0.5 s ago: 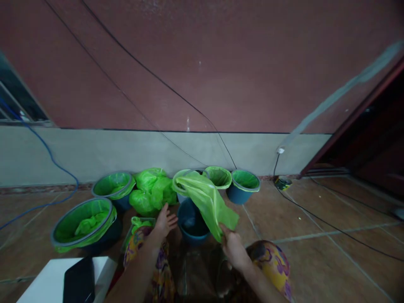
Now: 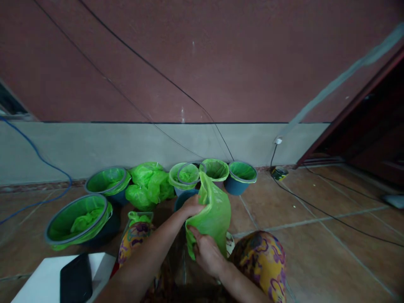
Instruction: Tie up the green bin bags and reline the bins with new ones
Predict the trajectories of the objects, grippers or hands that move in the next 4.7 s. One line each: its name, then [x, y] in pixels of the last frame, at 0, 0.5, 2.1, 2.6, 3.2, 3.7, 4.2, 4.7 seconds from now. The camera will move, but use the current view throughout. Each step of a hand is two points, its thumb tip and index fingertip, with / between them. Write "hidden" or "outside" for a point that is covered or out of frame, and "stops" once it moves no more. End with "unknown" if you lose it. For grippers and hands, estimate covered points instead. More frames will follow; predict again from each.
green bin bag: [211, 215] [210, 233] hidden [166, 201] [179, 198] [181, 195] [187, 191] [188, 185]
left hand: [209, 209]/[204, 204] [199, 219]/[197, 221] unknown
right hand: [198, 250]/[188, 227] [192, 252]/[177, 239] unknown

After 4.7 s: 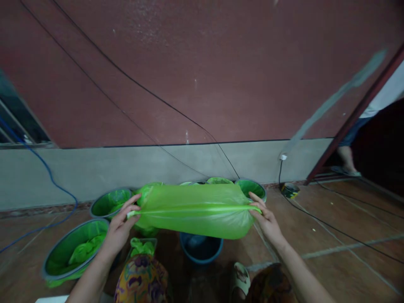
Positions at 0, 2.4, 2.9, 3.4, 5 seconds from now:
green bin bag: [196, 210] [193, 235] [205, 240] [204, 235] [206, 246]
left hand: [140, 213]/[140, 212] [182, 227]/[187, 228] [206, 242]/[207, 236] [196, 234]/[198, 233] [181, 232]/[177, 229]
right hand: [249, 208]/[246, 209] [208, 243]/[205, 241] [202, 237]/[201, 234] [210, 234]/[209, 237] [224, 227]/[225, 223]

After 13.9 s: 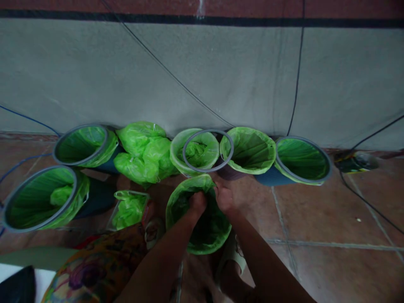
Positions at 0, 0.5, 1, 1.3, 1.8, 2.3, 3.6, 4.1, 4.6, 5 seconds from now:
green bin bag: [198, 217] [199, 220] [199, 218] [202, 222] [205, 223] [194, 216] [200, 219] [201, 220] [200, 214] [201, 217]
blue plastic bin: [198, 219] [198, 219] [199, 220] [202, 224] [205, 225] [194, 218] [200, 221] [201, 222] [200, 216] [202, 218]
left hand: [204, 199]/[204, 201] [200, 182]/[201, 178] [193, 187]/[194, 180] [195, 184]/[190, 174] [200, 188]/[199, 184] [189, 177]/[186, 175] [190, 179]/[190, 181] [196, 187]/[194, 181] [188, 178]/[185, 176] [199, 182]/[194, 181]

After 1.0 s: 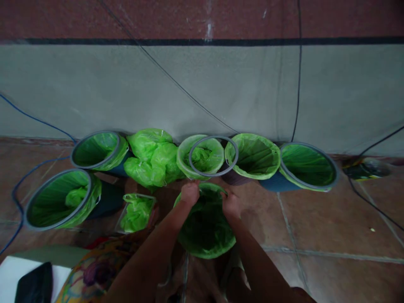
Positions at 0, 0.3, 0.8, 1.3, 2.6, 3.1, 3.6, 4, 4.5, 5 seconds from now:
grey bin rim ring: [213, 156] [213, 156] [213, 156] [213, 156] [213, 156] [213, 156] [213, 156] [213, 156] [213, 156] [211, 172]
left hand: [199, 190]/[201, 183] [202, 187]/[197, 178] [206, 192]/[205, 188] [196, 181]/[192, 179] [197, 182]/[196, 185] [202, 191]/[200, 185] [195, 182]/[192, 179] [206, 185]/[201, 185] [193, 190]/[191, 180] [162, 170]/[173, 175]
right hand: [223, 193]/[224, 192] [234, 213]/[246, 212] [220, 193]/[218, 191] [231, 210]/[237, 207] [223, 185]/[224, 182] [215, 190]/[216, 187] [229, 197]/[238, 191] [215, 185]/[214, 182] [220, 175]/[225, 175] [240, 190]/[237, 195]

